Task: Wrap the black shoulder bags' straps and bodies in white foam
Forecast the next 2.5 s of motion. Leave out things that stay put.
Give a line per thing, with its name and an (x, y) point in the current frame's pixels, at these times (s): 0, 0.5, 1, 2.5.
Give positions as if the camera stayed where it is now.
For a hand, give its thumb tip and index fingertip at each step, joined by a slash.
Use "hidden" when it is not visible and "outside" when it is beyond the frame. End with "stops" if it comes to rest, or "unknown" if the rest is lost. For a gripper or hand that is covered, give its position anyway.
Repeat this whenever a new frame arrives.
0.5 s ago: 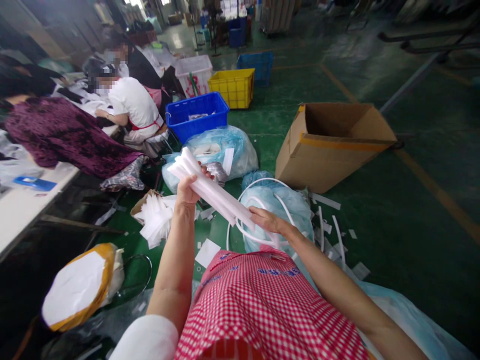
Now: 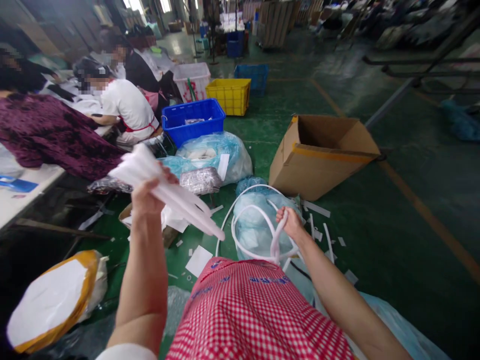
bundle of short white foam tubes: (165, 190) (254, 210) (237, 204) (221, 207)
long white foam tube: (277, 232) (270, 210) (266, 220) (273, 216)
left hand: (172, 179)/(170, 169) (253, 195)/(252, 183) (236, 186)/(236, 180) (223, 192)/(220, 186)
right hand: (280, 197)/(279, 208) (256, 163)/(250, 168) (252, 177)/(239, 186) (274, 184)/(269, 189)

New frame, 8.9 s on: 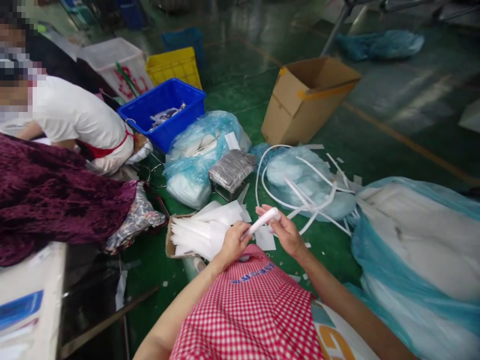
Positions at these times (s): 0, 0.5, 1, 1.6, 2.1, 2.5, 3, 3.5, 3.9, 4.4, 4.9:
long white foam tube: (307, 209) (343, 207) (334, 209) (322, 210) (339, 203) (362, 201) (350, 205) (338, 206) (351, 193) (378, 202) (340, 196)
bundle of short white foam tubes: (259, 222) (285, 218) (262, 194) (232, 196) (212, 211) (282, 211) (257, 205) (244, 207) (237, 208) (290, 209) (255, 200)
left hand: (251, 236)/(253, 233) (293, 232)/(291, 213) (279, 188)/(274, 188) (232, 185)/(229, 187) (226, 196)/(221, 197) (295, 208)/(288, 201) (263, 200)/(260, 192) (240, 197)/(234, 189) (252, 201)/(245, 194) (303, 199)/(282, 173) (255, 190)/(247, 178)
right hand: (271, 219)/(262, 207) (288, 216)/(277, 212) (283, 196)/(266, 214) (274, 214)/(277, 216) (306, 184)/(303, 192) (285, 182)/(271, 185) (286, 200)/(274, 201) (277, 212)/(279, 215) (309, 180)/(303, 192) (292, 172)/(277, 175) (291, 206)/(281, 206)

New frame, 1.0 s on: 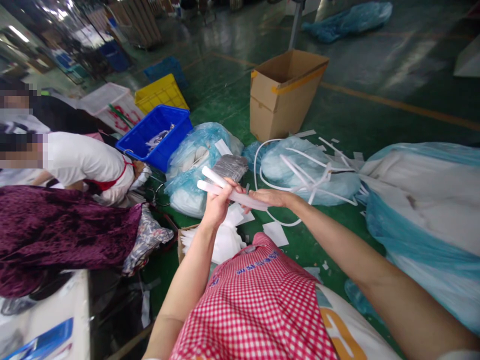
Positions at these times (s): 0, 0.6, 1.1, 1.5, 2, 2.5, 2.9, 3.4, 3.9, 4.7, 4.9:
long white foam tube: (296, 192) (294, 195) (302, 186) (302, 181) (306, 186) (305, 189) (305, 174) (316, 178) (306, 179) (309, 185) (316, 169)
bundle of short white foam tubes: (229, 192) (208, 200) (180, 215) (248, 203) (221, 203) (208, 207) (206, 209) (254, 200) (218, 199) (178, 214) (241, 205)
left hand: (230, 185)/(233, 185) (197, 191)/(200, 192) (188, 201)/(188, 202) (257, 198)/(257, 194) (221, 197)/(223, 191) (199, 199)/(200, 194) (214, 200)/(213, 196) (263, 189)/(245, 171) (213, 190)/(211, 182) (181, 201)/(178, 193) (244, 189)/(241, 186)
right hand: (249, 190)/(245, 209) (254, 207)/(257, 210) (270, 175)/(273, 183) (238, 178)/(233, 184) (252, 193)/(247, 196) (255, 205)/(258, 208) (269, 172)/(269, 182) (241, 169)/(236, 174) (266, 197)/(260, 199) (293, 170)/(297, 178) (266, 169)/(265, 175)

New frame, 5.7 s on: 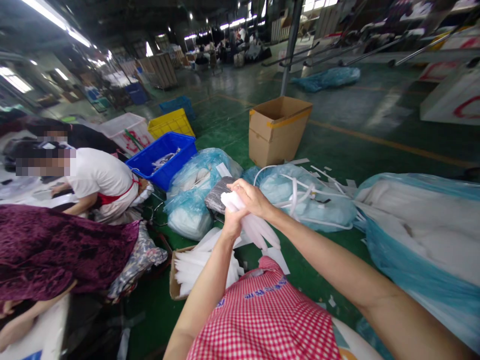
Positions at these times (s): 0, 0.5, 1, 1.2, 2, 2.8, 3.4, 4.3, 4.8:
long white foam tube: (294, 198) (291, 202) (294, 208) (290, 211) (297, 196) (311, 217) (303, 223) (301, 213) (285, 262)
bundle of short white foam tubes: (249, 218) (219, 214) (213, 212) (215, 220) (250, 214) (202, 213) (200, 228) (239, 220) (239, 227)
left hand: (252, 206)/(240, 190) (212, 205)/(208, 199) (202, 205)/(196, 200) (200, 209)/(196, 203) (251, 202)/(233, 181) (185, 202)/(183, 196) (178, 214)/(176, 207) (238, 207)/(226, 188) (236, 213)/(231, 195)
right hand: (233, 186)/(228, 188) (254, 214)/(249, 217) (253, 220)/(254, 222) (259, 209)/(260, 215) (232, 186)/(226, 189) (249, 214)/(244, 211) (249, 209)/(252, 214) (228, 183)/(226, 186) (221, 187)/(217, 181)

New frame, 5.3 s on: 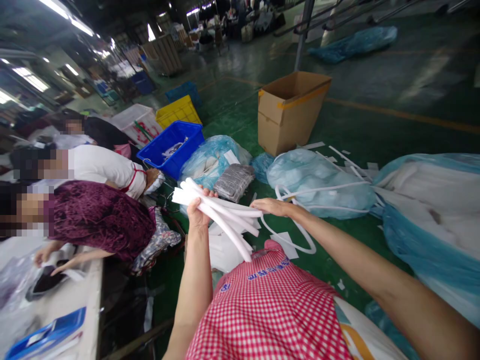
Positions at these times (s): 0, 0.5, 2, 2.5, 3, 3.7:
long white foam tube: (296, 222) (288, 198) (318, 201) (349, 201) (353, 197) (361, 190)
bundle of short white foam tubes: (214, 212) (217, 211) (236, 196) (236, 199) (290, 214) (281, 223)
left hand: (199, 199)/(200, 188) (202, 199)/(204, 189) (231, 184)/(228, 170) (232, 188)/(230, 174) (299, 227)/(308, 219) (292, 216)/(302, 206)
right hand: (252, 206)/(251, 212) (264, 196)/(266, 201) (302, 198)/(305, 197) (343, 198)/(343, 198) unknown

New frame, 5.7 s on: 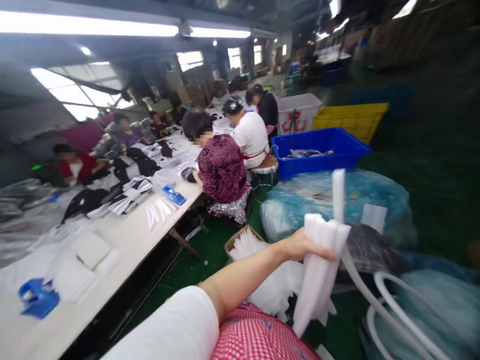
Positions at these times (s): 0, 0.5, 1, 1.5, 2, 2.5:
long white foam tube: hidden hidden (405, 242) (317, 268) (316, 302) (299, 287)
bundle of short white foam tubes: hidden (254, 228) (251, 216) (276, 234) (268, 216) (272, 235)

